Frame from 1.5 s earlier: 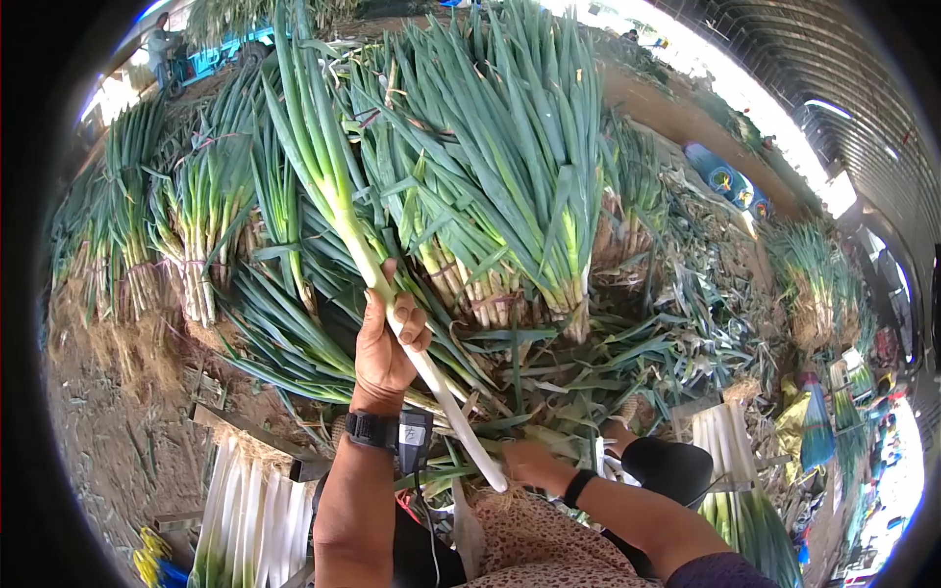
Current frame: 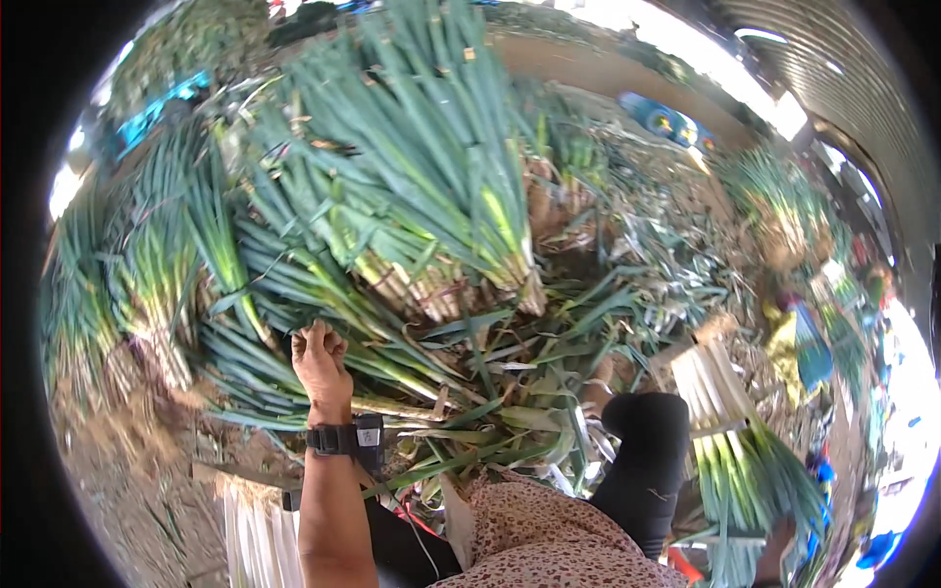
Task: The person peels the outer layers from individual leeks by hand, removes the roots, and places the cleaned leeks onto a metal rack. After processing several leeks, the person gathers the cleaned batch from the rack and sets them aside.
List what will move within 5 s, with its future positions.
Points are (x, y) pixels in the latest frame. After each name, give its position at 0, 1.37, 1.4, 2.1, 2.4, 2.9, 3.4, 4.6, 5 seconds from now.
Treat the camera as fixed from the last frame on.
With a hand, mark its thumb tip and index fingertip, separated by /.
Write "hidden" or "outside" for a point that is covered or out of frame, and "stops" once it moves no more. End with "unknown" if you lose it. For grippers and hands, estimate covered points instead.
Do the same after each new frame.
large leek with long thick leaves: hidden (359, 338) (359, 337) (367, 322) (297, 326) (348, 327) (351, 324) (279, 283) (282, 274)
left hand: (331, 318)/(329, 330) (329, 356)/(334, 362) (346, 354)/(349, 356) (385, 341)/(392, 331) (314, 323)/(330, 312) (346, 333)/(362, 313) (354, 330)/(362, 317) (297, 326)/(329, 313) (301, 317)/(325, 289)
right hand: (789, 524)/(791, 516) (439, 390)/(451, 397) (446, 394)/(457, 395) (404, 402)/(413, 386) (505, 403)/(516, 388) (392, 394)/(392, 369) (404, 373)/(406, 360) (431, 427)/(427, 412) (419, 407)/(419, 380)

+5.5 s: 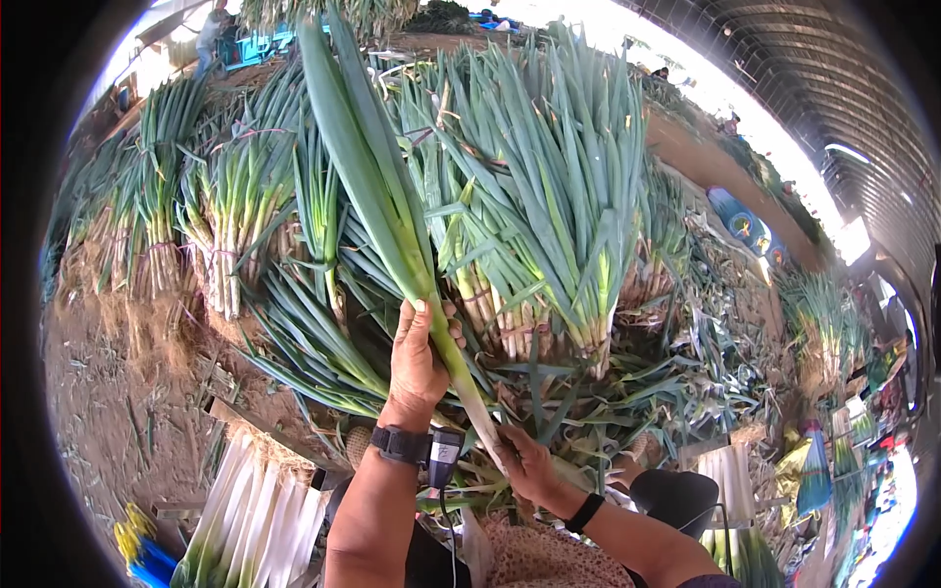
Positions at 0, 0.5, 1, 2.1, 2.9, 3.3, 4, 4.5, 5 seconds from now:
large leek with long thick leaves: (423, 297) (435, 300) (435, 299) (431, 311) (476, 321) (492, 345) (368, 287) (303, 295) (362, 300)
left hand: (421, 303)/(431, 295) (440, 308)/(434, 284) (450, 314)/(428, 287) (433, 312)/(435, 314) (490, 345)/(490, 325) (512, 354)/(534, 345) (400, 287)/(411, 291) (316, 276)/(330, 296) (387, 306)/(394, 303)
right hand: (494, 452)/(500, 430) (504, 437)/(503, 429) (502, 432)/(503, 429) (534, 412)/(540, 401) (491, 400)/(493, 387) (527, 400)/(523, 408) (541, 507)/(549, 504) (584, 499)/(588, 487) (532, 521)/(515, 495)

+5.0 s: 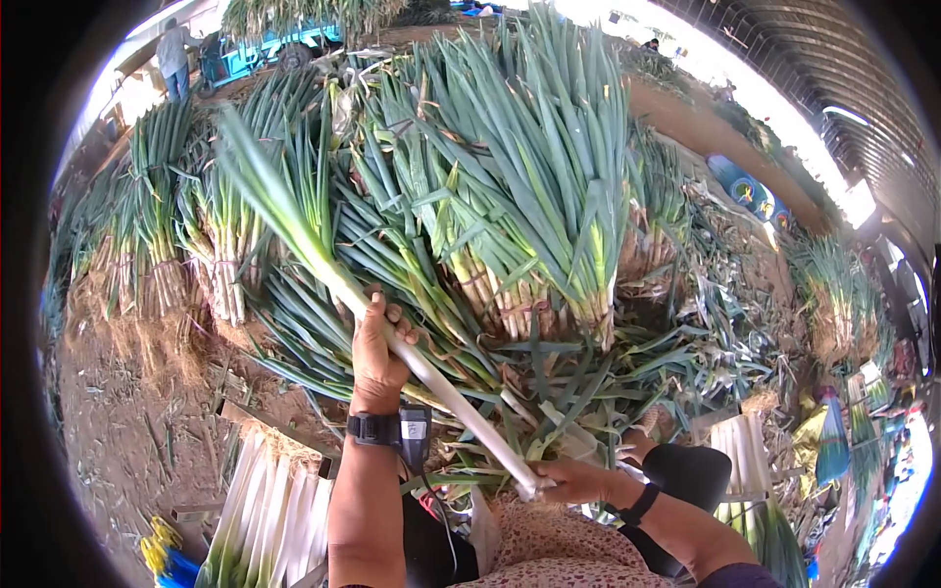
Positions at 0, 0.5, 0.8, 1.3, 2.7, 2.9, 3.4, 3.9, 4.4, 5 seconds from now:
large leek with long thick leaves: (347, 291) (317, 308) (332, 314) (315, 301) (350, 285) (339, 285) (498, 330) (757, 484) (759, 521) (765, 503)
left hand: (369, 294)/(377, 291) (323, 286)/(325, 295) (329, 287)/(336, 298) (325, 279)/(324, 289) (379, 276)/(373, 272) (360, 277)/(364, 268) (511, 366)/(510, 356) (625, 429)/(642, 402) (518, 435)/(521, 416) (481, 351)/(479, 336)
right hand: (534, 499)/(517, 474) (599, 533)/(593, 516) (560, 469)/(552, 435) (605, 514)/(612, 508) (501, 481)/(505, 479) (499, 477)/(499, 474) (535, 453)/(537, 417) (749, 490)/(752, 475) (753, 544)/(762, 536) (775, 500)/(768, 498)

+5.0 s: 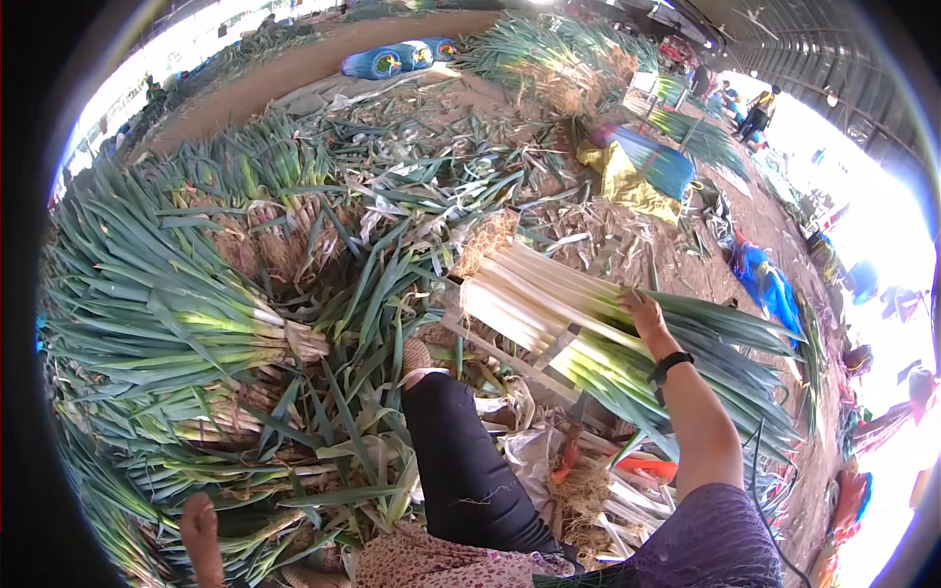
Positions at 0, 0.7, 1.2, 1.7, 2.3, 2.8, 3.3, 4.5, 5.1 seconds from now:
large leek with long thick leaves: (617, 306) (585, 306) hidden hidden hidden hidden hidden hidden hidden
leek with bent, splayed leaves: hidden hidden hidden (279, 485) (241, 501) (203, 515) (197, 511) (187, 520) (198, 505)
left hand: (207, 511)/(201, 500) (217, 552)/(214, 540) (212, 508)/(221, 510) (184, 532)/(190, 527) (243, 490)/(256, 480) (179, 527)/(186, 499) (196, 519)/(192, 498) (183, 511)/(185, 506) (176, 517)/(184, 495)
right hand: (625, 296)/(618, 295) (580, 304)/(575, 326) (434, 318)/(429, 316) (333, 467)/(343, 455) (337, 519)/(351, 503) (288, 539)/(267, 503) (224, 508)/(222, 505) (260, 507)/(254, 495) (221, 509)/(228, 510)

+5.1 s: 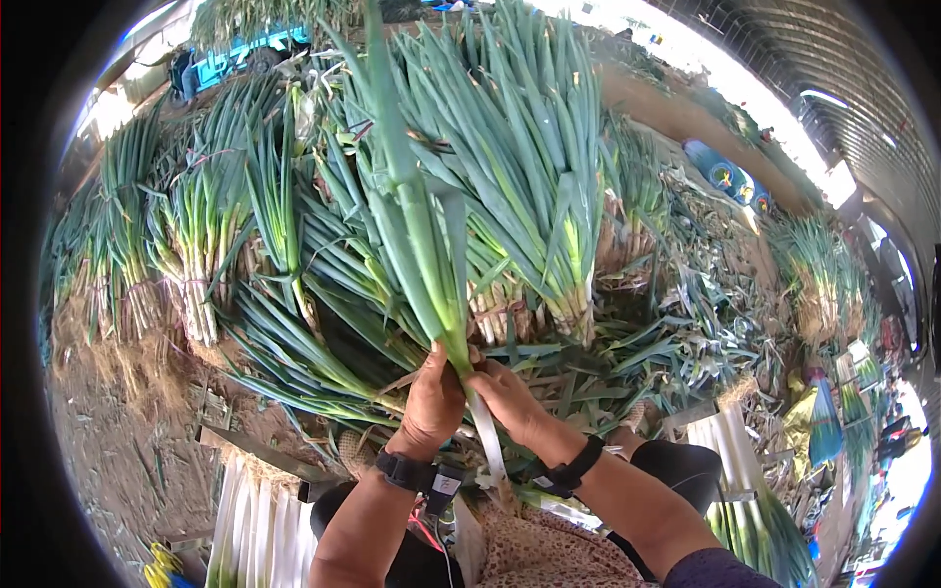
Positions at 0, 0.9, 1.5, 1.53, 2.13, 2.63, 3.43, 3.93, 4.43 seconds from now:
leek with bent, splayed leaves: (457, 353) (432, 357) (434, 350) (432, 351) (412, 347) (324, 331) (339, 303) (338, 312) (333, 308)
left hand: (436, 340)/(469, 335) (451, 341)/(444, 332) (431, 340)/(444, 342) (430, 341)/(442, 343) (428, 333)/(434, 328) (330, 308)/(333, 314) (350, 313)/(361, 302) (360, 309)/(358, 314) (364, 336)/(348, 301)
right hand: (467, 378)/(463, 382) (468, 416)/(468, 404) (465, 410)/(469, 388) (465, 411)/(467, 391) (520, 365)/(519, 376) (560, 482)/(564, 471) (483, 464)/(470, 445) (481, 485)/(466, 470) (497, 476)/(478, 441)

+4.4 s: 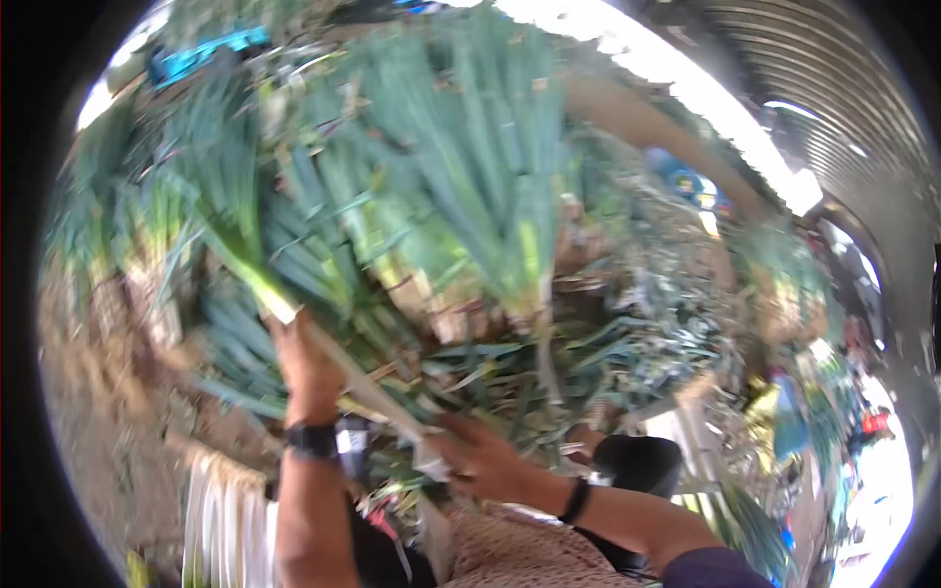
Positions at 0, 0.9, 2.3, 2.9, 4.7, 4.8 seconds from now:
leek with bent, splayed leaves: (285, 312) (252, 321) (328, 291) (315, 290) (336, 282) (325, 288)
left hand: (315, 340)/(300, 306) (292, 327)/(288, 314) (354, 321)/(343, 295) (347, 322)/(330, 297) (359, 316)/(349, 293) (348, 322)/(337, 300)
right hand: (450, 474)/(428, 440) (457, 465)/(464, 418) (409, 402)/(412, 395) (406, 406)/(408, 400) (411, 402)/(411, 396) (411, 401)/(413, 395)

